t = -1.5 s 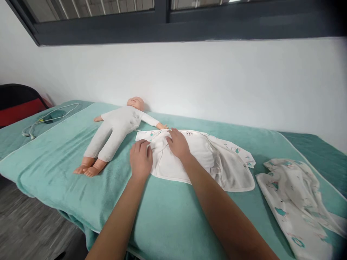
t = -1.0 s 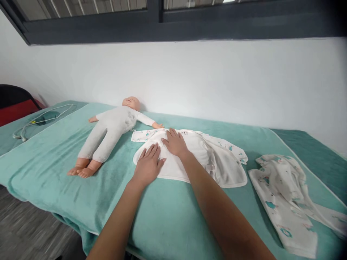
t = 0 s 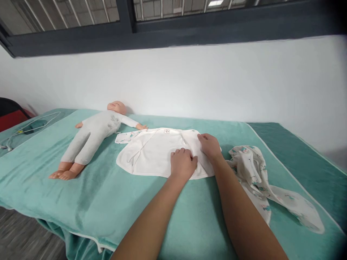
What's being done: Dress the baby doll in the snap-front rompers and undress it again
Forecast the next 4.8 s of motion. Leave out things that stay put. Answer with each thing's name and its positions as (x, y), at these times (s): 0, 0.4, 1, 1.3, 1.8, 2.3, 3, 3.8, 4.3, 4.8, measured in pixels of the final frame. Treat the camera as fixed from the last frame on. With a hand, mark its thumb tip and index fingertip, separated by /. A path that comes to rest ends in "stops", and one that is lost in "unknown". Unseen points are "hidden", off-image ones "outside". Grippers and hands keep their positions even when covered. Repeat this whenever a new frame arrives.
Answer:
left hand: (196, 156)/(191, 159) (197, 156)/(195, 154) (191, 151)/(192, 149) (195, 156)/(195, 158) (197, 155)/(193, 160) (193, 154)/(193, 157) (210, 179)/(207, 181) (183, 162)/(181, 171) (93, 127)/(91, 121) (90, 120)/(99, 128)
right hand: (199, 134)/(197, 139) (196, 138)/(197, 138) (195, 144)/(191, 146) (199, 145)/(199, 147) (196, 144)/(194, 147) unknown

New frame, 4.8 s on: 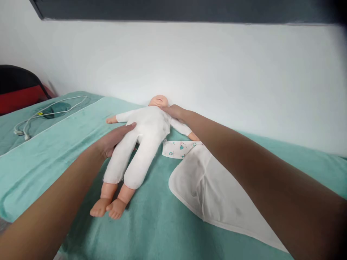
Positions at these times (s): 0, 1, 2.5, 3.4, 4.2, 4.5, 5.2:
baby doll with white cloth body: (145, 131) (250, 184) (265, 202) (259, 192) (244, 183) (240, 184) (238, 184)
white printed snap-front baby shirt: (228, 189) (228, 189) (222, 189) (235, 190) (247, 193) (250, 195) (249, 188)
right hand: (160, 105)/(166, 111) (267, 142)/(267, 132) (210, 160)/(219, 158) (306, 172)/(294, 168) (284, 182)/(264, 159) (278, 181)/(262, 159) (280, 182)/(264, 160)

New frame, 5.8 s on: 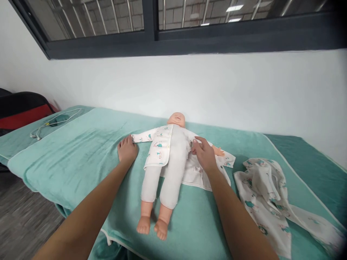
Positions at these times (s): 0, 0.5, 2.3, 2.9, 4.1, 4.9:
white printed snap-front baby shirt: (176, 152) (176, 152) (187, 159) (189, 160) (189, 150) (177, 145)
left hand: (133, 143)/(131, 135) (133, 143)/(131, 136) (191, 136)/(192, 131) (200, 139)/(205, 137) (200, 137)/(204, 130) (178, 129)/(176, 125)
right hand: (194, 140)/(193, 138) (180, 135)/(180, 132) (225, 140)/(223, 142) (213, 144)/(215, 147) (197, 144)/(196, 130) (176, 158)/(174, 145)

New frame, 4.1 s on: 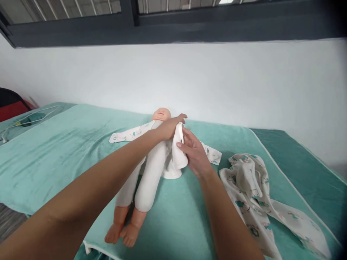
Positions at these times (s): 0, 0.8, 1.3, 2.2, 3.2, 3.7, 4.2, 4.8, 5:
white printed snap-front baby shirt: (171, 148) (158, 143) (153, 142) (149, 145) (148, 144) (145, 145) (150, 147) stops
left hand: (184, 133)/(189, 125) (161, 125)/(160, 121) (143, 144)/(144, 139) (130, 171)/(128, 154) (120, 166)/(125, 168) (127, 159)/(130, 152) (115, 149)/(113, 145) (125, 159)/(132, 154) (127, 160)/(133, 155)
right hand: (177, 141)/(177, 126) (156, 157)/(154, 143) (161, 167)/(154, 153) (176, 174)/(176, 165) (180, 173)/(180, 174) (168, 169)/(165, 159) (194, 163)/(198, 161) (189, 178)/(179, 167) (189, 180)/(182, 171)

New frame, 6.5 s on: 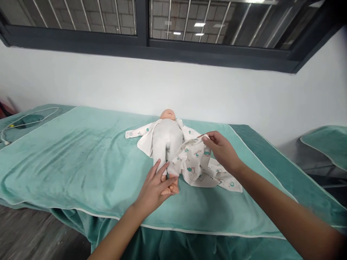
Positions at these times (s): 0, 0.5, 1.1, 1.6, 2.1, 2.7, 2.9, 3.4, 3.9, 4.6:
white printed baby pants: (200, 165) (199, 170) (190, 173) (188, 177) (188, 175) (187, 171) (184, 173) (175, 180) (173, 172) (169, 169)
left hand: (173, 190)/(178, 177) (175, 188)/(178, 172) (187, 136)/(187, 139) (174, 126)/(169, 127) (175, 132)/(169, 137) (199, 136)/(186, 138) (185, 114)/(186, 118) (185, 144)/(187, 138) (179, 155)/(182, 150) (169, 147)/(173, 142)
right hand: (204, 136)/(203, 139) (210, 163)/(205, 158) (192, 135)/(182, 129) (187, 126)/(186, 127) (184, 127)/(184, 128) (197, 103)/(204, 118) (186, 120)/(185, 133) (189, 127)/(178, 139) (185, 128)/(175, 133) (183, 134)/(171, 139)

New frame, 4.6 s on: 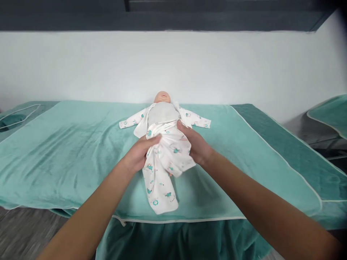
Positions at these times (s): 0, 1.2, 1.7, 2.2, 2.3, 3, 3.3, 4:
white printed baby pants: (165, 162) (167, 184) (167, 187) (170, 180) (169, 178) (165, 157) (163, 157) (159, 163)
left hand: (163, 136)/(168, 130) (175, 165)/(174, 167) (178, 168)/(180, 165) (179, 175)/(180, 166) (176, 173)/(179, 163) (169, 136)/(166, 134) (164, 138)/(162, 136) (164, 144)/(160, 141)
right hand: (177, 119)/(165, 127) (177, 171)/(175, 164) (177, 168)/(173, 161) (186, 157)/(182, 155) (185, 154)/(183, 153) (181, 134)/(185, 135) (180, 135)/(182, 136) (164, 146)/(163, 145)

